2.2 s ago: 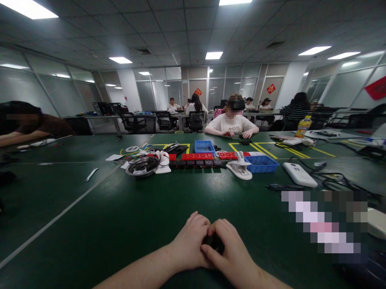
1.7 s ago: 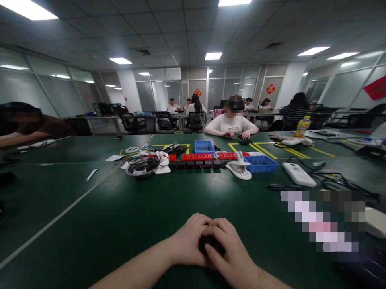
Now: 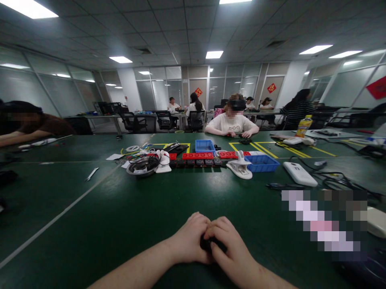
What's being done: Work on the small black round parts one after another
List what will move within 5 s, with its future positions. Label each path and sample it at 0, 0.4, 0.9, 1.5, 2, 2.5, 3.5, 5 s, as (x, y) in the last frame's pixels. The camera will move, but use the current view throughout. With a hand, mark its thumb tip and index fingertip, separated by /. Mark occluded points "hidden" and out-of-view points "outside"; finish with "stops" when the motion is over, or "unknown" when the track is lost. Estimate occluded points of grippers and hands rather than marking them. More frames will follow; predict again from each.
left hand: (213, 263)/(211, 242) (214, 267)/(218, 236) (215, 261)/(208, 239) (213, 267)/(218, 235) (215, 262)/(210, 237) (208, 259)/(210, 242) (214, 257)/(208, 236) (214, 258)/(207, 238)
right hand: (214, 242)/(207, 244) (214, 246)/(201, 246) (207, 240)/(210, 241) (212, 248)/(202, 243) (207, 243)/(211, 236) (211, 248)/(203, 248) (207, 240)/(211, 237) (209, 239)/(209, 238)

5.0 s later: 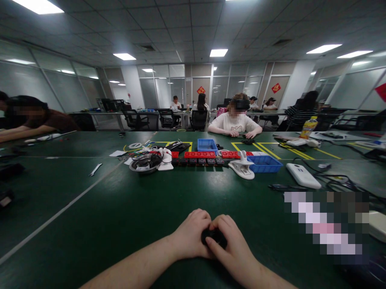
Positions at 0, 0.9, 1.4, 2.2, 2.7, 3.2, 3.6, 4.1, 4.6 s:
left hand: (215, 255)/(209, 236) (215, 259)/(219, 232) (213, 258)/(211, 240) (218, 268)/(215, 231) (216, 260)/(210, 238) (212, 260)/(215, 245) (218, 263)/(221, 230) (215, 258)/(213, 237) (212, 262)/(214, 244)
right hand: (210, 237)/(211, 236) (211, 243)/(205, 235) (214, 242)/(211, 239) (210, 241)/(212, 232) (210, 236)/(214, 238) (217, 245)/(212, 254) (211, 236)/(208, 234) (209, 237)/(212, 236) (220, 251)/(212, 261)

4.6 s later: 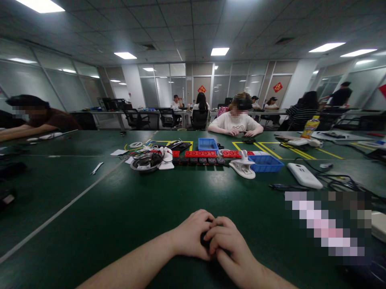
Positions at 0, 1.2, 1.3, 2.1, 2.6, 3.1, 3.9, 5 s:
left hand: (213, 261)/(215, 243) (211, 258)/(216, 239) (212, 258)/(218, 234) (217, 258)/(212, 234) (211, 258)/(214, 241) (215, 258)/(217, 233) (211, 261)/(209, 245) (211, 254)/(214, 237)
right hand: (221, 250)/(213, 259) (217, 245)/(210, 249) (216, 244)/(206, 240) (210, 236)/(213, 235) (218, 244)/(210, 249) (212, 237)/(207, 237) (222, 250)/(212, 261) (216, 239)/(209, 238)

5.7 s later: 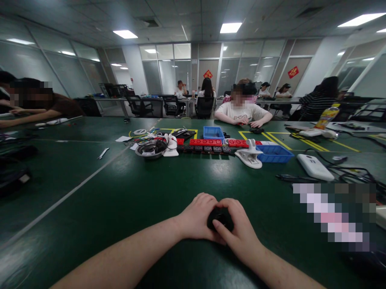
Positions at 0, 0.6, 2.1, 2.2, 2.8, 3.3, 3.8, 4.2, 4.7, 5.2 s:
left hand: (223, 242)/(221, 212) (218, 236)/(218, 220) (218, 237)/(214, 218) (217, 239)/(216, 220) (222, 245)/(225, 212) (219, 237)/(214, 218) (216, 240)/(214, 225) (224, 247)/(222, 214) (220, 241)/(217, 220) (218, 244)/(220, 226)
right hand: (216, 219)/(216, 209) (218, 222)/(213, 219) (215, 218)/(215, 217) (217, 221)/(213, 220) (217, 222)/(213, 212) (215, 221)/(216, 220) (224, 230)/(215, 239) (218, 221)/(215, 213) (217, 220)/(216, 222) (225, 234)/(215, 244)

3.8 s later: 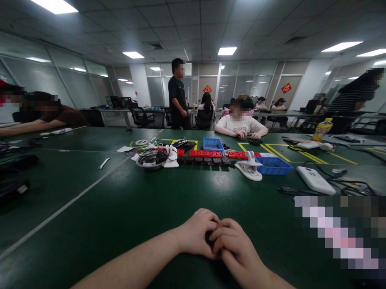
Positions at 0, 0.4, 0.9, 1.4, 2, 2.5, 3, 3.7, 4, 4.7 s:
small black round part: (216, 239) (222, 241) (221, 241) (217, 243) (221, 241) (220, 235) (221, 239) (221, 237) (220, 236) (221, 231)
left hand: (217, 260)/(215, 243) (225, 268)/(223, 230) (222, 262)/(217, 238) (219, 265)/(221, 244) (225, 264)/(222, 235) (221, 257)/(219, 234) (222, 259)/(223, 229) (221, 249)/(217, 233) (219, 250)/(220, 235) (225, 258)/(222, 225)
right hand: (225, 249)/(215, 259) (219, 238)/(215, 229) (218, 237)/(217, 239) (226, 253)/(216, 265) (215, 237)/(218, 232) (213, 235)/(217, 233) (219, 239)/(212, 232) (213, 237)/(219, 233) (219, 236)/(214, 231) (218, 230)/(217, 218)

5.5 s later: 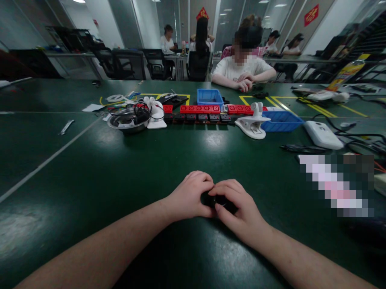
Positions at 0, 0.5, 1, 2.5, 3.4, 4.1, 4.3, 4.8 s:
small black round part: (218, 201) (220, 200) (220, 205) (214, 202) (199, 162) (199, 160) stops
left hand: (215, 211)/(214, 198) (224, 225)/(219, 189) (218, 216)/(216, 201) (210, 209)/(215, 197) (202, 171)/(197, 162) (201, 171)/(202, 155) (205, 173)/(203, 155) (202, 171)/(203, 160)
right hand: (218, 202)/(210, 196) (223, 200)/(217, 186) (213, 204)/(215, 199) (215, 205)/(205, 203) (198, 160)/(202, 158) (199, 160)/(189, 153) (196, 158)/(198, 151) (203, 161)/(196, 157)

